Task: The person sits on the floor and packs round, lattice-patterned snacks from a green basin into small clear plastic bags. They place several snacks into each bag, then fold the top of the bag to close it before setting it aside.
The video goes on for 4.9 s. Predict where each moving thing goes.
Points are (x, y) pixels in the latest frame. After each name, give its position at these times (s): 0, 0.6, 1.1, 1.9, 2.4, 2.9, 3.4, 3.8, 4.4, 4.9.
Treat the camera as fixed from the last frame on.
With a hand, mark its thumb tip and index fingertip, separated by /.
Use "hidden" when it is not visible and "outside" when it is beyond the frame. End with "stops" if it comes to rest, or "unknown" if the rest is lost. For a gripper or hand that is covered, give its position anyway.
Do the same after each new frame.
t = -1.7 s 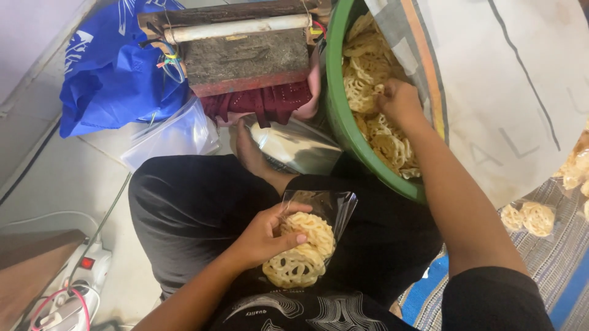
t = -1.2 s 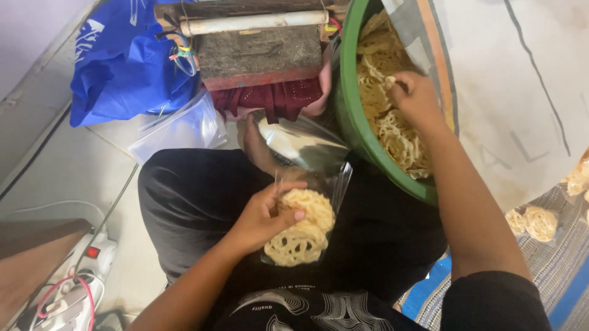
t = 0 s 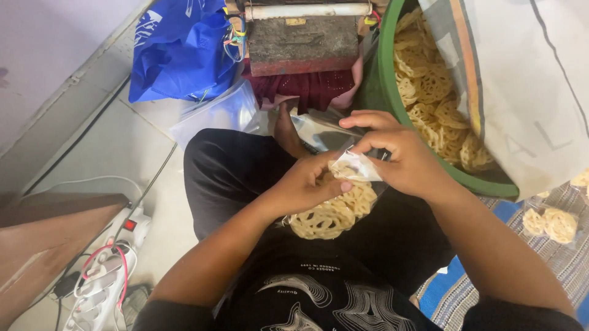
clear plastic bag of snacks: (336, 195) (337, 181) (336, 175) (324, 134) (322, 81) (317, 88) (326, 116) (323, 144) (317, 147) (331, 140)
left hand: (349, 186)/(356, 163) (335, 168)/(344, 138) (311, 135)/(331, 135) (296, 123)/(301, 117) (296, 54)/(294, 60) (294, 59)/(293, 62) (326, 115)/(316, 59) (335, 156)/(332, 97) (327, 162)/(324, 106) (335, 151)/(332, 98)
right hand: (349, 163)/(351, 158) (370, 151)/(366, 145) (390, 143)/(387, 148) (360, 143)/(363, 136) (363, 53)/(369, 36) (363, 68)/(368, 53) (374, 86)/(381, 71) (371, 143)/(373, 109) (476, 149)/(464, 151) (416, 270)/(438, 255)

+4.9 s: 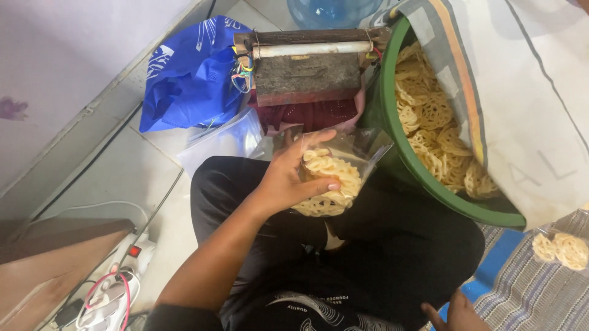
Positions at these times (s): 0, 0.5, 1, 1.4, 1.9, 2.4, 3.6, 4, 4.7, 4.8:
clear plastic bag of snacks: (333, 175) (334, 193) (328, 188) (334, 168) (322, 107) (312, 102) (324, 186) (343, 209) (555, 149) hidden
left hand: (338, 186)/(334, 134) (339, 207)/(336, 156) (311, 156)/(312, 158) (308, 158)/(315, 147) (299, 78)/(298, 83) (285, 60)/(286, 62) (292, 155)/(296, 156) (353, 238)/(345, 179) (315, 182)/(318, 150) (327, 168)/(325, 150)
right hand: (424, 298)/(445, 282) (386, 175)/(381, 173) (387, 173)/(397, 170) (373, 180)/(380, 172) (363, 74)/(364, 72) (344, 56)/(346, 59) (400, 169)/(385, 171) (338, 239)/(347, 201) (524, 213)/(509, 164) (555, 217)/(545, 163)

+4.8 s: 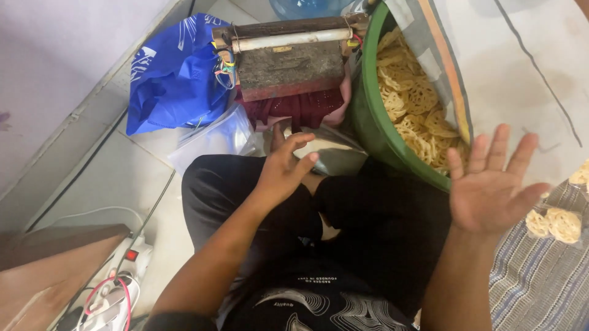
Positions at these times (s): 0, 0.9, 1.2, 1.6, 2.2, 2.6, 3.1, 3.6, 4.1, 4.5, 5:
small clear plastic bag: hidden (338, 143) (280, 167) (278, 177) (294, 193) (298, 207) (344, 167) (360, 173) (363, 177) (353, 193) (346, 220)
pair of round lattice snacks: hidden hidden hidden hidden (418, 122) (412, 130) (397, 150) (381, 167) (363, 179) (355, 197) (338, 229)
left hand: (317, 157)/(314, 140) (314, 152)/(324, 136) (278, 167)/(265, 134) (268, 170)/(271, 165) (286, 181)/(284, 180) (271, 183)/(278, 166) (339, 167)/(349, 155) (352, 172)/(366, 149) (370, 163)/(375, 132) (357, 198)/(365, 183) (343, 231)/(352, 215)
right hand: (541, 189)/(529, 138) (450, 139)/(452, 126) (414, 152)/(419, 145) (419, 135)/(433, 124) (421, 133)/(426, 132) (416, 145)/(415, 136) (420, 163)/(417, 151) (390, 178)/(388, 164) (376, 165)/(380, 171) (378, 177)/(380, 179) (410, 105)/(411, 113)

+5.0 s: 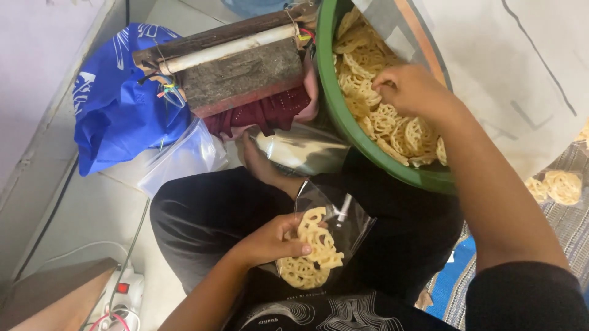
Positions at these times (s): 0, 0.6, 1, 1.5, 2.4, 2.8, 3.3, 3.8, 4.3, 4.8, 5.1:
small clear plastic bag: (318, 239) (314, 219) (307, 212) (301, 201) (307, 254) (280, 248) (254, 252) (252, 225) (250, 219) (256, 177) (255, 188)
pair of round lattice snacks: (310, 250) (307, 230) (302, 222) (300, 215) (301, 276) (276, 274) (251, 281) hidden hidden hidden hidden
pale round lattice snack: (361, 90) (359, 79) (358, 64) stops
round lattice snack: hidden hidden hidden hidden (316, 235) (286, 237) (262, 250) (256, 229) (253, 226) (255, 178) (254, 198)
left hand: (313, 254)/(325, 230) (306, 233)/(315, 203) (299, 225)/(308, 195) (294, 220)/(299, 181) (313, 262)/(317, 222) (293, 247)/(294, 226) (259, 251)/(271, 205) (245, 240)/(246, 193) (206, 232)/(231, 194) (221, 182)/(216, 180) (216, 179)/(217, 169)
right hand: (377, 96)/(380, 103) (361, 81)/(374, 71) (381, 75)/(381, 53) (363, 103)/(359, 85) (322, 224)/(316, 206) (299, 230)/(297, 222) (279, 226)/(276, 221) (299, 188)/(292, 179) (312, 180)/(306, 176) (304, 165)/(312, 166) (294, 173)/(297, 169)

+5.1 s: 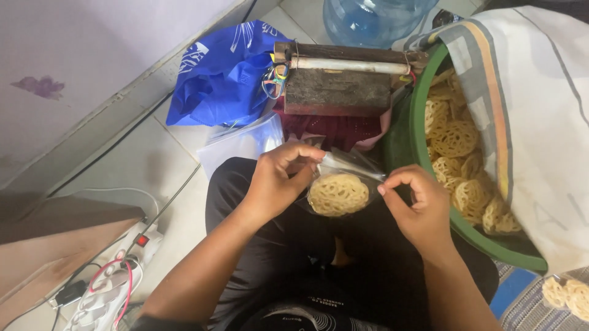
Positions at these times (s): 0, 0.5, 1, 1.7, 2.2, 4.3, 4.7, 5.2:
small clear plastic bag: (342, 186) (353, 137) (342, 124) (341, 126) (352, 183) hidden hidden hidden
pair of round lattice snacks: hidden hidden (337, 153) (335, 153) (335, 206) hidden hidden hidden
round lattice snack: (339, 194) (353, 137) (344, 118) (343, 119) (353, 181) hidden hidden hidden
left hand: (313, 165)/(321, 157) (328, 118)/(327, 119) (317, 82)/(318, 85) (316, 82)/(315, 85) (326, 142)/(328, 142) outside (321, 228)/(327, 202) (266, 217)/(262, 189)
right hand: (379, 185)/(384, 182) (392, 120)/(393, 116) (375, 84)/(375, 88) (376, 87)/(375, 89) (420, 154)/(406, 154) (461, 253)/(448, 219) (447, 173)/(441, 162) (436, 191)/(428, 167)

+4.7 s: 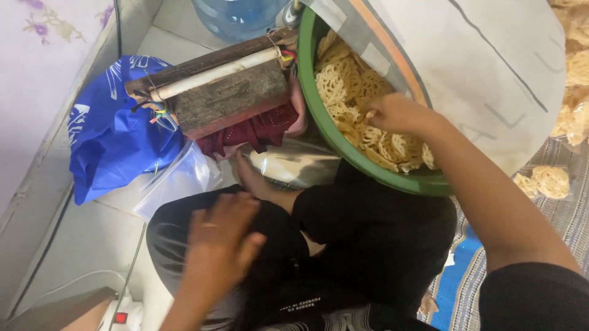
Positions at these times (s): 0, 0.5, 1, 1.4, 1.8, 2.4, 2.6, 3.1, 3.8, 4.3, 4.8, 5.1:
small clear plastic bag: hidden hidden hidden hidden (303, 162) (307, 191) (315, 197) (269, 189) (255, 193) (265, 195) (304, 219) (309, 232)
stacked round lattice snacks: hidden hidden hidden hidden hidden hidden (359, 87) (335, 172) (312, 184) (320, 179) (317, 206) (316, 223)
left hand: (249, 243)/(249, 211) (218, 241)/(203, 215) (295, 177)/(287, 159) (289, 169)/(281, 152) (295, 165)/(288, 149) (283, 198)/(278, 174) (269, 206)/(268, 187) (238, 205)/(243, 196) (228, 188)/(229, 179) (250, 201)/(256, 184) (287, 210)/(294, 191) (289, 228)/(300, 210)
right hand: (367, 124)/(361, 113) (375, 140)/(361, 118) (361, 119)/(368, 107) (365, 106)/(371, 94) (364, 87)/(372, 72) (358, 113)/(364, 98) (372, 92)/(375, 85) (358, 180)/(360, 158) (333, 188)/(334, 176) (337, 197)/(337, 168) (332, 221)/(337, 213) (330, 240)/(322, 234)

